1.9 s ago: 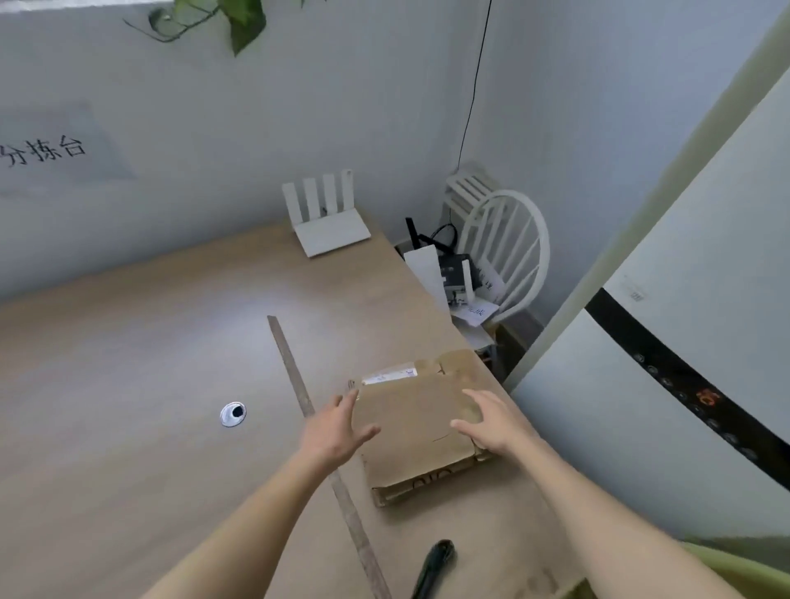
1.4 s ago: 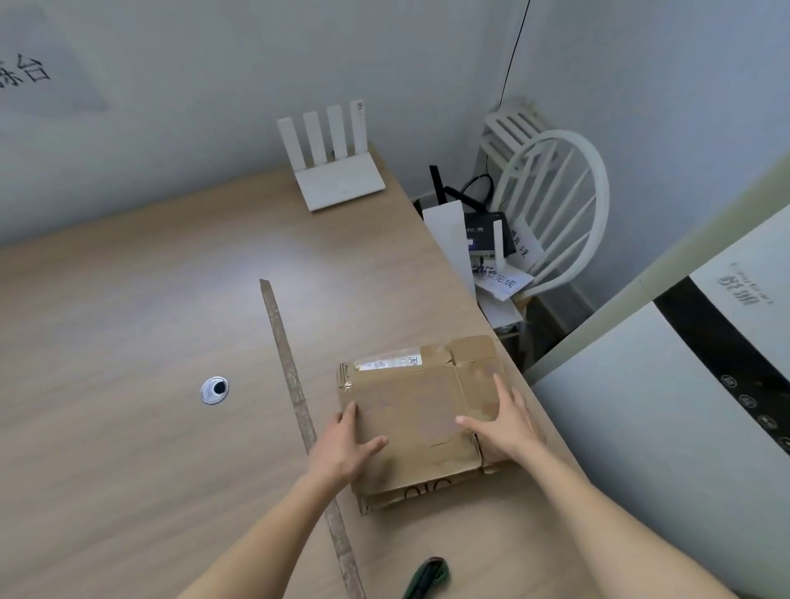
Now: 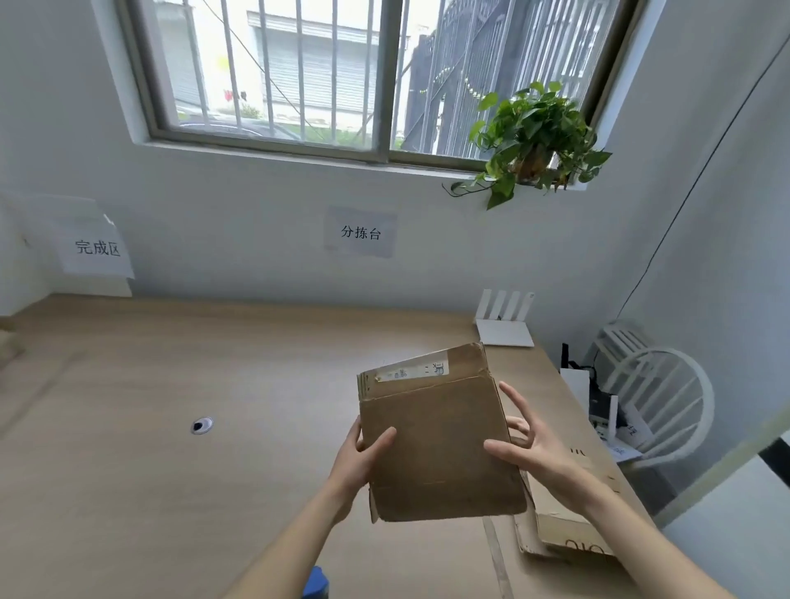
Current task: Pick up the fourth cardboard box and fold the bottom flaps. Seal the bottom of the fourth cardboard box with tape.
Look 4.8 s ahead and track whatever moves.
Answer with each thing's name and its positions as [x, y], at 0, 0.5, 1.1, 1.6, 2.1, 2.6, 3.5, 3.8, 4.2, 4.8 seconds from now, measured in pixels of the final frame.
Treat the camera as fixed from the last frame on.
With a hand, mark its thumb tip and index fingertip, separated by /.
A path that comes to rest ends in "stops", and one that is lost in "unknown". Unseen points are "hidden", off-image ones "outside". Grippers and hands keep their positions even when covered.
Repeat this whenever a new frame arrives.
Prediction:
small brown cardboard box with white labels: [439, 435] [433, 464] [418, 527] [426, 537] [422, 530] [430, 544] [422, 544] [421, 546] [412, 544] [417, 549]
blue tape dispenser with yellowish roll: [315, 584] [315, 584] [315, 584] [315, 584] [315, 584] [315, 584] [315, 584] [315, 584] [315, 584] [297, 575]
left hand: [399, 430]/[378, 413] [397, 461]/[366, 420] [399, 555]/[390, 495] [400, 571]/[390, 502] [399, 560]/[387, 492] [411, 560]/[396, 508] [390, 551]/[375, 497] [389, 547]/[385, 523] [386, 550]/[386, 521] outside/[299, 552]
right hand: [484, 447]/[499, 383] [484, 482]/[495, 423] [456, 540]/[466, 512] [459, 478]/[487, 464] [475, 531]/[470, 497] [463, 557]/[467, 539] [470, 545]/[468, 496] [465, 552]/[461, 532] [431, 544]/[432, 510] [425, 547]/[421, 519]

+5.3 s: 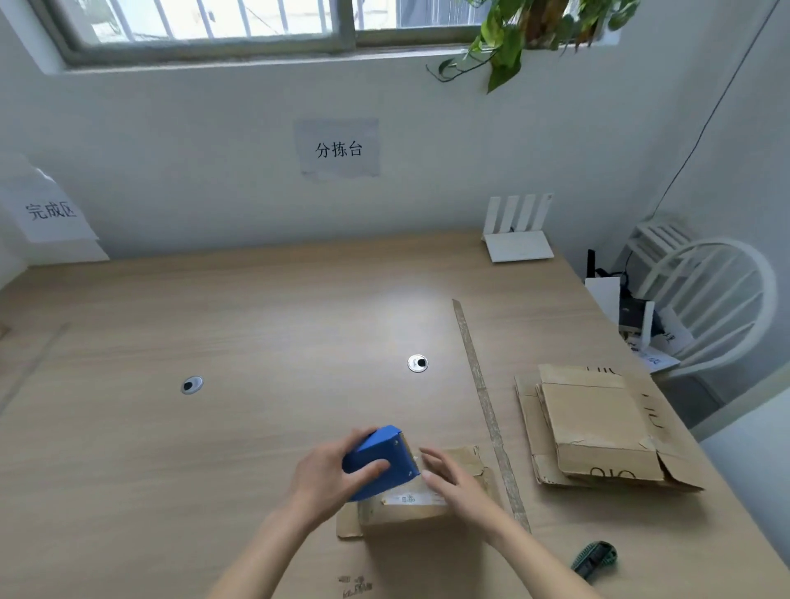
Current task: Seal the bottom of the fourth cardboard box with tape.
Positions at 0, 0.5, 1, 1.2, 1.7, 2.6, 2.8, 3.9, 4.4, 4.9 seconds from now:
blue tape dispenser with yellowish roll: [370, 466] [399, 475] [393, 489] [403, 482] [419, 479] [427, 479] [427, 480] [418, 478] [316, 500] [292, 503]
left hand: [383, 466]/[384, 433] [411, 473]/[415, 448] [414, 475]/[405, 446] [419, 471]/[408, 443] [439, 469]/[424, 451] [449, 469]/[423, 457] [450, 470]/[426, 457] [439, 469]/[425, 450] [344, 488]/[330, 480] [323, 489]/[308, 484]
right hand: [420, 475]/[416, 450] [430, 474]/[420, 462] [450, 464]/[451, 472] [466, 467]/[464, 472] [493, 474]/[488, 478] [506, 481]/[500, 481] [507, 483]/[497, 486] [458, 522]/[449, 442] stops

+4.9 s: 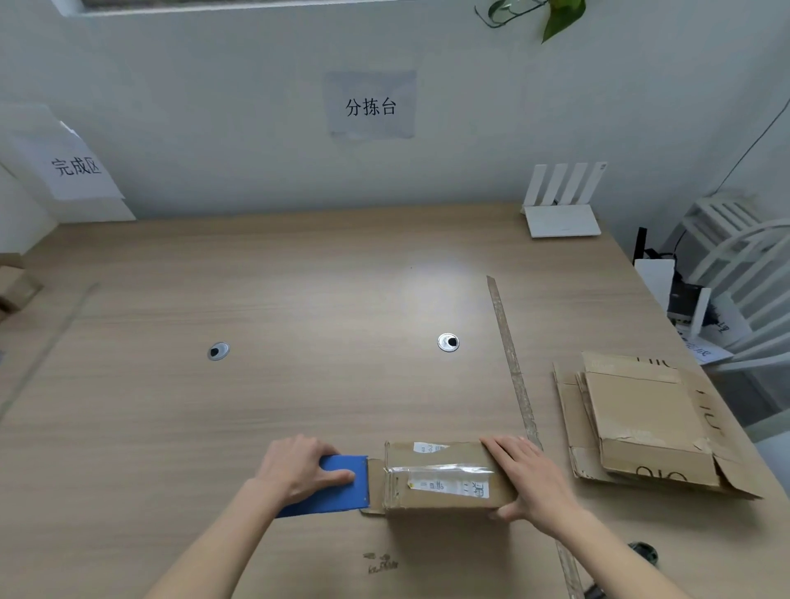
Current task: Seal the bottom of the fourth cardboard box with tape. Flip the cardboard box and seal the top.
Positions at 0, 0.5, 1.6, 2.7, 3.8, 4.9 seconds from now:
small brown cardboard box with white labels: [449, 475] [447, 476] [447, 476] [445, 476] [446, 438] [435, 440]
blue tape dispenser with yellowish roll: [323, 485] [316, 455] [295, 484] [306, 499] [306, 499] [314, 485]
left hand: [355, 472]/[338, 464] [347, 442]/[333, 431] [304, 505]/[301, 470] [426, 457]/[388, 421] [433, 467]/[421, 431] [315, 482]/[309, 452]
right hand: [488, 517]/[481, 433] [488, 518]/[481, 432] [488, 520]/[480, 435] [466, 480]/[481, 431] [450, 466]/[471, 443] [421, 482]/[410, 446]

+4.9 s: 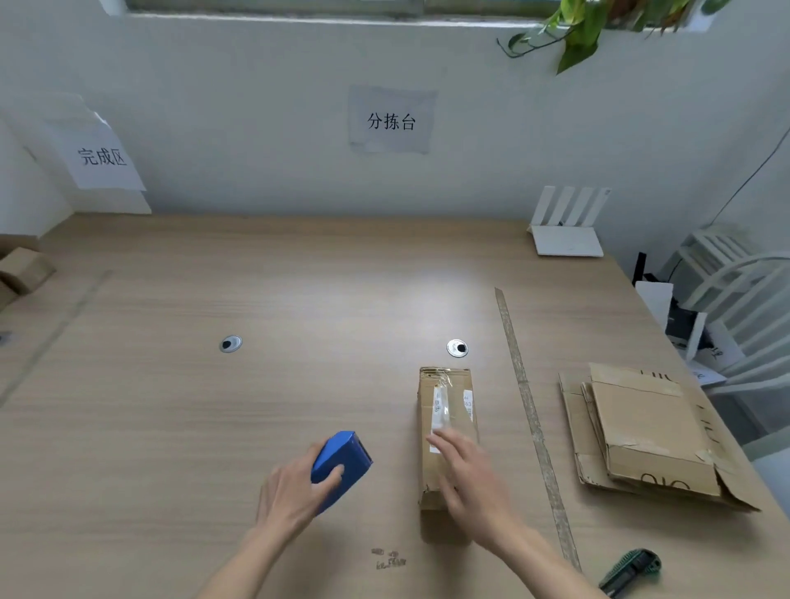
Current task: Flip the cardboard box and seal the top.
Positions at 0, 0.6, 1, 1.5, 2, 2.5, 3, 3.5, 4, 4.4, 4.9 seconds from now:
blue tape dispenser with yellowish roll: [332, 471] [360, 361] [375, 335] [428, 303] [448, 290] [446, 298] [451, 305] [466, 315] [463, 321] [466, 324] [453, 323]
left hand: [334, 468]/[327, 440] [387, 347]/[377, 303] [404, 325]/[397, 268] [432, 304]/[435, 265] [446, 323]/[444, 284] [439, 334]/[453, 297] [450, 338]/[466, 299] [460, 342]/[488, 282] [450, 336]/[470, 295] [460, 343]/[472, 310] [439, 368]/[461, 327]
right hand: [439, 471]/[428, 436] [441, 353]/[405, 340] [442, 305]/[412, 298] [475, 295]/[462, 289] [491, 303]/[475, 294] [471, 310]/[461, 298] [483, 313]/[465, 299] [481, 298]/[470, 300] [491, 310]/[475, 310] [491, 316]/[484, 314] [487, 322]/[484, 321]

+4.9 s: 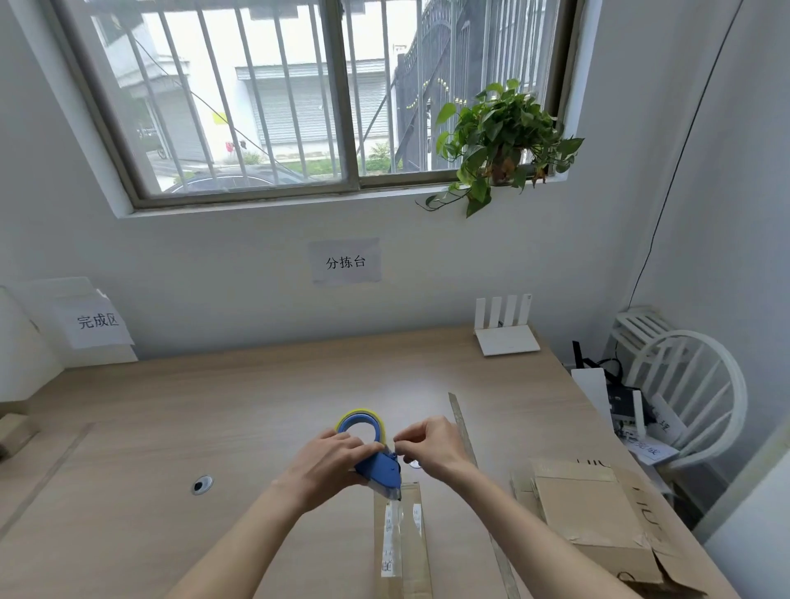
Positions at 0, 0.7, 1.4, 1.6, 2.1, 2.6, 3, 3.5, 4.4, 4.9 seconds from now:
blue tape dispenser with yellowish roll: [370, 453] [370, 452] [365, 484] [358, 513] [346, 587] outside outside outside outside outside
left hand: [366, 493]/[380, 455] [367, 492]/[376, 457] [362, 479]/[374, 444] [357, 504]/[373, 472] [363, 578]/[359, 564] outside/[350, 586] outside/[352, 585] outside/[352, 591] outside outside
right hand: [398, 448]/[393, 448] [394, 444]/[393, 443] [420, 483]/[413, 482] [420, 506]/[414, 508] [427, 581]/[427, 585] outside outside outside outside outside

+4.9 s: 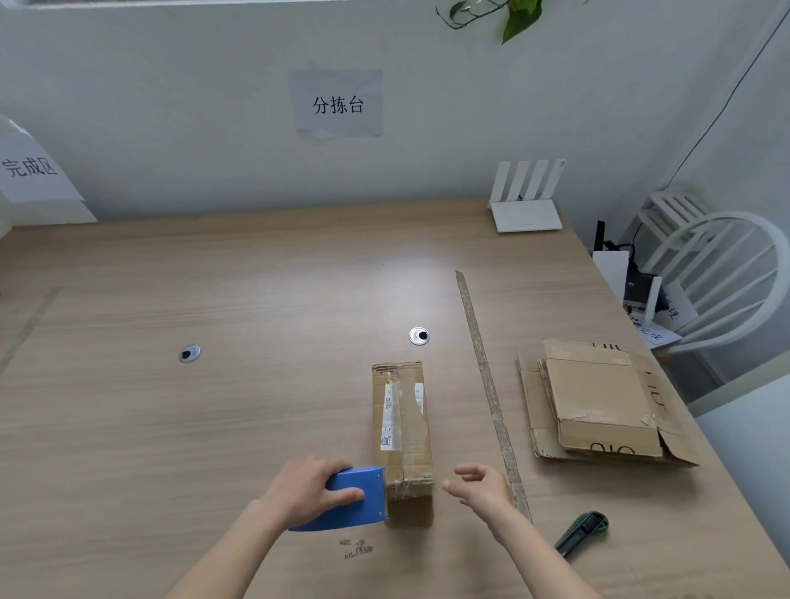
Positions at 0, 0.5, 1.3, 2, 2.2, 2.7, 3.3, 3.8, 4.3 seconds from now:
small brown cardboard box with white labels: [402, 430] [397, 425] [401, 427] [397, 422] [399, 422] [401, 425] [403, 426] [405, 424] [435, 425]
blue tape dispenser with yellowish roll: [341, 499] [328, 492] [304, 480] [314, 477] [321, 475] [313, 490] [307, 494] stops
left hand: [362, 486]/[351, 474] [349, 479]/[342, 466] [327, 471]/[309, 462] [340, 468]/[316, 465] [336, 496]/[318, 479] [341, 497]/[322, 468] [392, 484]/[380, 453] [388, 484]/[388, 447] [423, 480]/[397, 428]
right hand: [440, 487]/[454, 476] [388, 466]/[393, 433] [391, 470]/[401, 426] [374, 478]/[393, 424] [359, 485]/[390, 435] [362, 506]/[397, 436] [403, 487]/[400, 424] [429, 490]/[410, 432] [410, 504]/[420, 452]

